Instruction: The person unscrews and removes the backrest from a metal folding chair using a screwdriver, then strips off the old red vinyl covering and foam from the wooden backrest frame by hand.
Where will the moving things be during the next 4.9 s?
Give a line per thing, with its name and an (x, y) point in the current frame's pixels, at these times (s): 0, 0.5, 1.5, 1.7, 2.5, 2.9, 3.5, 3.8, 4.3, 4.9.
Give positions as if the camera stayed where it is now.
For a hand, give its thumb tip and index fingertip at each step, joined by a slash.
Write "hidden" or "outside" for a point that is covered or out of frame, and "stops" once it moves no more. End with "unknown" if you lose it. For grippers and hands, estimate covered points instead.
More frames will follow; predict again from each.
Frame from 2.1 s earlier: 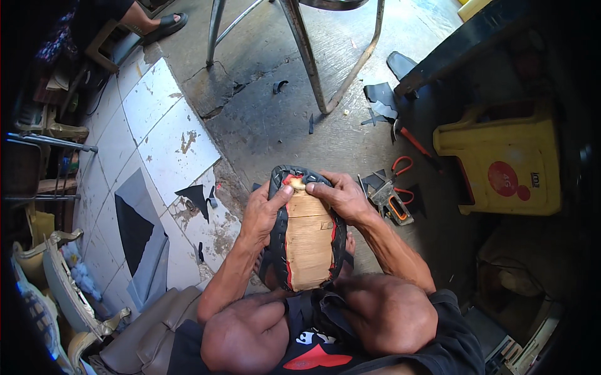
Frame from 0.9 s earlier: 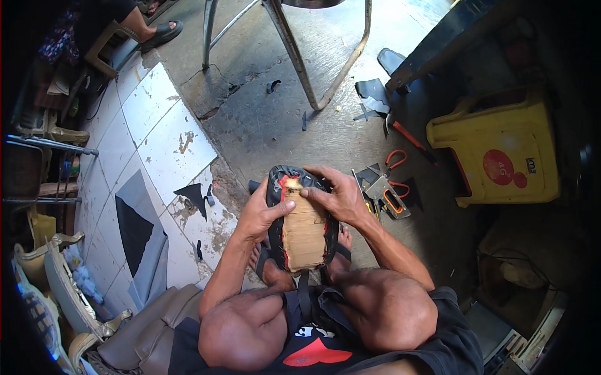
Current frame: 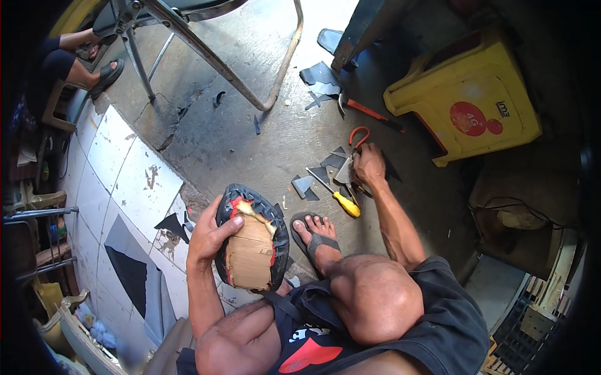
oval wooden pad with black and red vinyl cover: (251, 240) (253, 242) (256, 245) (254, 249) (247, 247) (240, 243) (235, 241) (235, 241) (232, 242) (239, 242)
orange-handled scissors: (355, 150) (346, 162) (285, 191) (279, 195) (281, 199) (285, 196) (284, 193) (277, 198) (300, 176) (326, 158)
metal staple gun with orange grip: (355, 178) (350, 196) stops
left hand: (244, 219)/(240, 196) (248, 219)/(248, 203) (255, 222)/(253, 204) (253, 229)/(252, 210) (241, 226)/(240, 210) (228, 218)/(226, 203) (218, 213)/(219, 200) (217, 212)/(217, 200) (211, 211)/(210, 203) (220, 209)/(216, 202)
right hand: (354, 154)/(360, 147) (351, 170)/(354, 169) (283, 199)/(302, 186) (278, 208)/(297, 196) (278, 215)/(299, 205) (279, 210)/(301, 199) (275, 208)/(294, 204) (269, 210)/(291, 201) (290, 182)/(303, 172) (260, 199)/(264, 197)

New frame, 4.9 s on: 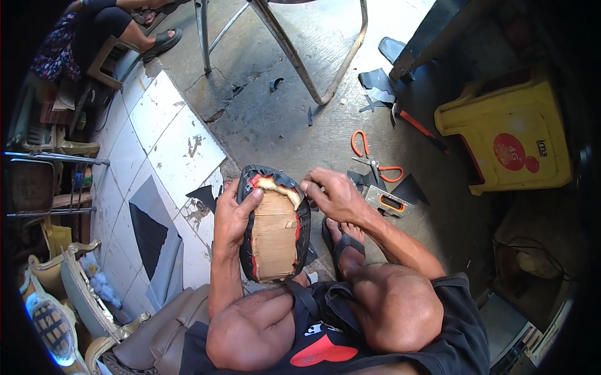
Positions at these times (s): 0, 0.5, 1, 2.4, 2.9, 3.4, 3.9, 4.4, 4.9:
oval wooden pad with black and red vinyl cover: (274, 225) (280, 224) (283, 223) (286, 222) (289, 227) (287, 223) (293, 226) stops
left hand: (262, 188)/(260, 182) (270, 187)/(267, 183) (274, 187)/(269, 180) (280, 182)/(270, 176) (289, 176)/(279, 165) (288, 176)/(276, 169) (290, 188)/(280, 174) stops
right hand: (305, 187)/(308, 186) (312, 190)/(313, 193) (321, 189)/(325, 189) (307, 180)/(312, 176) (312, 166)/(313, 162) (315, 166)/(323, 170) (329, 173)/(333, 182) (315, 171)/(319, 169) (324, 156)/(326, 153)

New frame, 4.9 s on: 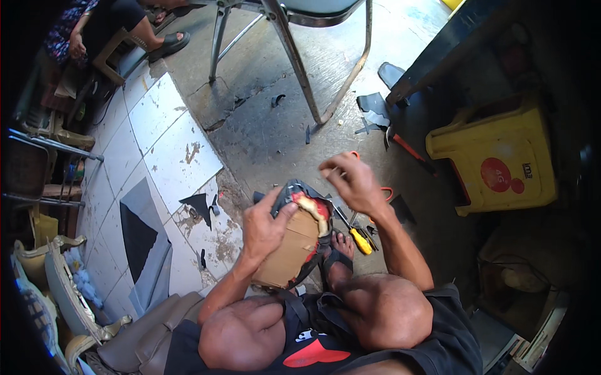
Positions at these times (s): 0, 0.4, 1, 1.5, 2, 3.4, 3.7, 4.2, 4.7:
oval wooden pad with black and red vinyl cover: (291, 239) (297, 242) (302, 243) (300, 242) (313, 252) (303, 244) (304, 249) (298, 251) (312, 246)
left hand: (292, 204)/(282, 188) (308, 212)/(295, 192) (313, 213)/(302, 194) (310, 209)/(296, 191) (329, 226)/(318, 203) (316, 218)/(305, 194) (319, 218)/(305, 196) (320, 216)/(308, 193) (327, 218)/(317, 197)
right hand: (324, 173)/(325, 170) (313, 198)/(317, 195) (322, 191)/(327, 186) (317, 195)/(313, 187) (345, 198)/(341, 198) (328, 198)/(325, 183) (329, 210)/(317, 201) (326, 207)/(317, 192) (333, 201)/(337, 195)

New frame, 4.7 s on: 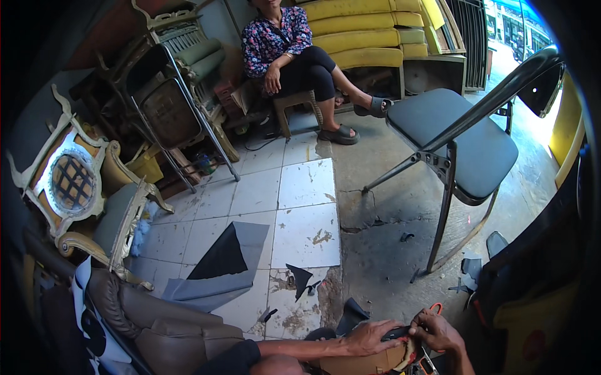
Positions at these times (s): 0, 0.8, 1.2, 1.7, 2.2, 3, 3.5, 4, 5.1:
oval wooden pad with black and red vinyl cover: (374, 356) (369, 348) (372, 345) (368, 345) (366, 344) (365, 347) (374, 335) (387, 343) (389, 341)
left hand: (399, 342)/(401, 324) (377, 335)/(379, 318) (377, 319)/(372, 318) (375, 323)/(373, 321) (368, 325)/(366, 321) (356, 325)/(354, 332) (354, 326)/(352, 332) (372, 337)/(374, 339) (381, 348)/(375, 346)
right hand: (411, 332)/(415, 329) (405, 320)/(411, 313) (409, 318)/(413, 311) (418, 318)/(418, 315) (421, 319)/(420, 317) (423, 316)/(423, 315) (421, 320)/(425, 322) (438, 317)/(429, 324) (426, 321)/(425, 323)

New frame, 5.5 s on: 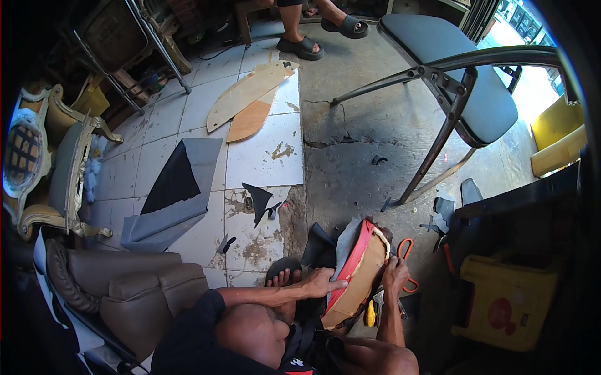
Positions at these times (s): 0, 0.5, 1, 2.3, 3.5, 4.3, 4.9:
oval wooden pad with black and red vinyl cover: (357, 276) (356, 271) (359, 267) (348, 244) (346, 234) (340, 223) (324, 206)
left hand: (348, 284)/(342, 280) (350, 284)/(337, 285) (355, 282)/(339, 282) (336, 257)/(340, 254) (338, 255)/(337, 236) (331, 243)/(331, 229) (315, 232)/(317, 218)
right hand: (395, 256)/(394, 259) (389, 255)/(389, 259) (385, 257)/(388, 257) (381, 256)/(382, 256) (391, 250)/(391, 251) (392, 248)/(390, 249) (370, 248)/(373, 238)

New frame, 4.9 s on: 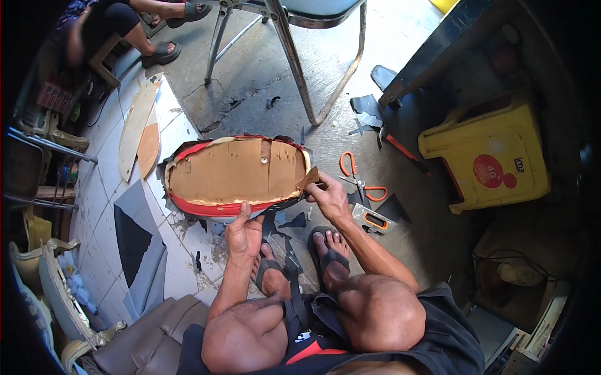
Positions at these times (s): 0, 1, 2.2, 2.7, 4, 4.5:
oval wooden pad with black and red vinyl cover: (239, 175) (248, 177) (310, 216) (321, 226) (314, 236) (313, 236)
left hand: (243, 204)/(240, 190) (272, 208)/(269, 195) (298, 165)/(286, 130) (300, 197)/(289, 170) (289, 194)/(281, 182) (279, 194)/(279, 183)
right hand: (307, 185)/(307, 173) (330, 166)/(328, 167) (320, 164)/(317, 138) (322, 175)/(322, 172) (302, 188)/(303, 181) (302, 192)/(302, 182)

